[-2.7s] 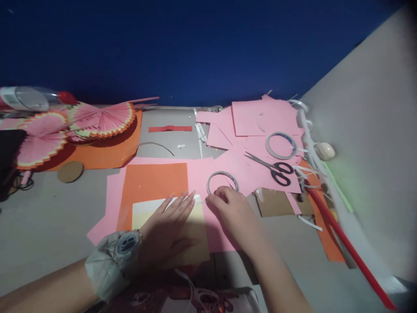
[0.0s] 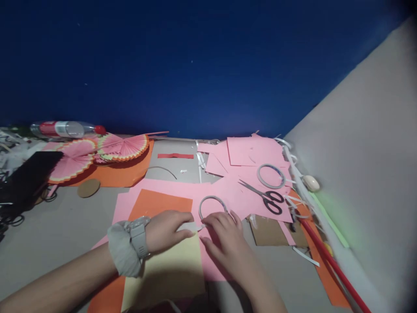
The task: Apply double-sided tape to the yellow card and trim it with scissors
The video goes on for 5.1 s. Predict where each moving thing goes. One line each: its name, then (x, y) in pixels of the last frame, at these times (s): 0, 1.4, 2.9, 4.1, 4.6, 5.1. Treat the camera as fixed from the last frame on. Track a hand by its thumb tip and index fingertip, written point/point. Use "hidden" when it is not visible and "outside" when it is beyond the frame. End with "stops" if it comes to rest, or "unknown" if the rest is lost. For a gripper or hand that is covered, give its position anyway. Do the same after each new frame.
yellow card: (166, 270) (173, 259) (176, 252) stops
black-handled scissors: (263, 196) hidden (210, 249) (202, 239) stops
left hand: (194, 232)/(192, 228) (192, 222)/(185, 227) (189, 215)/(187, 222) (190, 218)/(178, 226) stops

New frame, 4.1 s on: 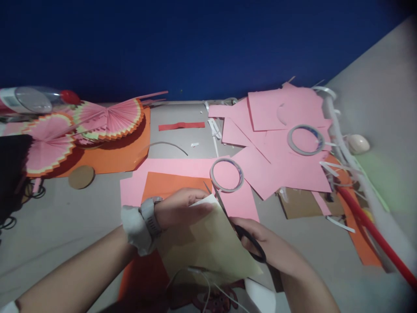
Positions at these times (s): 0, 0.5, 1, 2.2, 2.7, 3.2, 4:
yellow card: (206, 243) (206, 243) (205, 245) (205, 247) (202, 255) (202, 256) (206, 235)
black-handled scissors: (235, 226) (235, 227) (235, 228) (256, 233) (288, 181) (288, 169) (287, 171)
thin double-sided tape roll: (227, 175) (227, 175) (227, 175) (227, 175) (227, 175) (227, 175) (265, 197)
left hand: (216, 205)/(201, 213) (217, 204)/(202, 212) (216, 203)/(202, 212) (215, 205)/(210, 208) (216, 205)/(197, 211) (214, 202)/(198, 206) (223, 165)/(221, 168)
right hand: (234, 237)/(225, 239) (231, 234)/(230, 241) (237, 237)/(233, 242) (273, 256)/(249, 251) (290, 191)/(294, 191) (285, 172)/(283, 169) (294, 226)/(292, 223)

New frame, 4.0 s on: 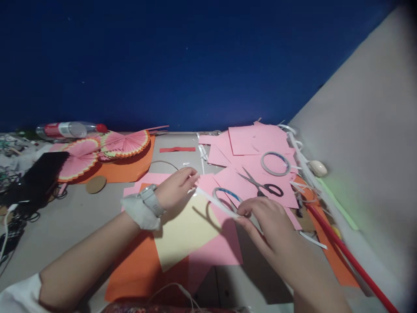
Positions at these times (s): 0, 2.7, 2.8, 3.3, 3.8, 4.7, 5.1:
yellow card: (184, 230) (180, 231) (181, 231) (176, 230) (182, 231) (191, 225) (191, 225)
thin double-sided tape roll: (227, 201) (208, 196) stops
orange paper sheet: (143, 248) (143, 248) (143, 248) (143, 248) (152, 224) (161, 215) (163, 206)
left hand: (199, 176)/(201, 181) (177, 216)/(172, 226) (176, 217)/(171, 227) (157, 202)/(168, 202) (157, 256)/(166, 221) (164, 257)/(172, 222) (164, 254)/(172, 221)

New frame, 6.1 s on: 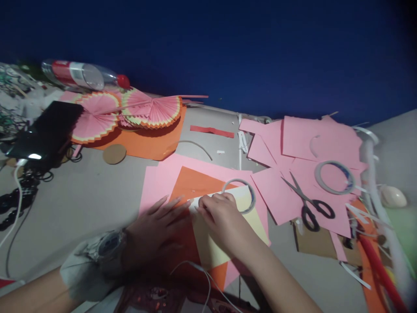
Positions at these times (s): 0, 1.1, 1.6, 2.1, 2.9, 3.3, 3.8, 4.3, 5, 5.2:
left hand: (182, 243)/(195, 217) (184, 245)/(194, 215) (184, 245)/(193, 214) (185, 246)/(193, 211) (192, 252)/(196, 210) (189, 253)/(195, 209) (189, 251)/(198, 215) (189, 252)/(196, 214) (187, 254)/(195, 216) (186, 254)/(194, 216)
right hand: (204, 206)/(207, 214) (204, 206)/(205, 213) (204, 205)/(205, 213) (204, 207)/(205, 214) (217, 201)/(210, 199) (221, 205)/(218, 200) (205, 207)/(208, 209) stops

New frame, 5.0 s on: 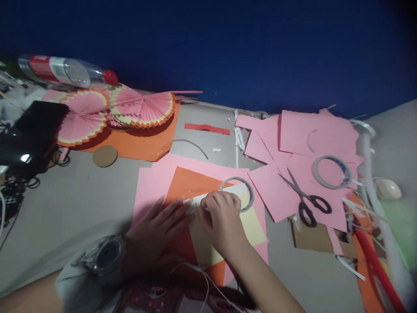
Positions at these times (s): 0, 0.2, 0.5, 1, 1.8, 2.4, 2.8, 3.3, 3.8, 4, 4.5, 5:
yellow card: (222, 229) (222, 229) (222, 228) (221, 229) (217, 233) (215, 238) (209, 235) stops
thin double-sided tape roll: (237, 194) (237, 194) (237, 194) (237, 194) (237, 194) (255, 194) stops
left hand: (184, 257)/(192, 217) (183, 256)/(191, 218) (182, 254)/(191, 216) (183, 250)/(188, 215) (184, 252)/(191, 212) (183, 255)/(185, 210) (194, 250)/(196, 208) (192, 249)/(199, 212) (194, 252)/(197, 210) (194, 253)/(196, 211) (207, 257)/(210, 208) (210, 249)/(215, 210)
right hand: (203, 205)/(205, 208) (203, 205)/(205, 209) (203, 205)/(206, 209) (201, 205)/(204, 207) (234, 214)/(235, 213) (249, 214)/(253, 204) (217, 208)/(222, 212) (218, 205)/(221, 209) (219, 205)/(221, 209) (219, 204)/(220, 208) (220, 205)/(227, 206) (242, 210)/(246, 206)

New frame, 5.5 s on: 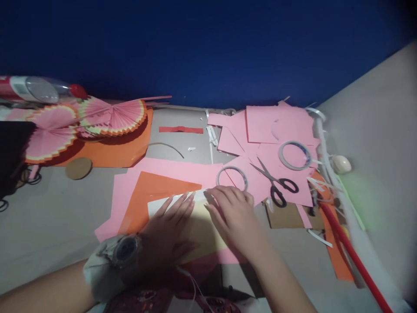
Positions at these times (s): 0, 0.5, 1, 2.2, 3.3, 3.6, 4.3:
left hand: (195, 244)/(195, 204) (194, 244)/(195, 205) (194, 242)/(195, 207) (195, 243)/(196, 206) (193, 243)/(204, 214) (195, 245)/(196, 206) (191, 240)/(194, 206)
right hand: (213, 202)/(211, 190) (208, 195)/(214, 197) (208, 194)/(214, 196) (209, 192)/(214, 195) (210, 193)/(213, 195) (213, 191)/(217, 189) (230, 192)/(233, 183)

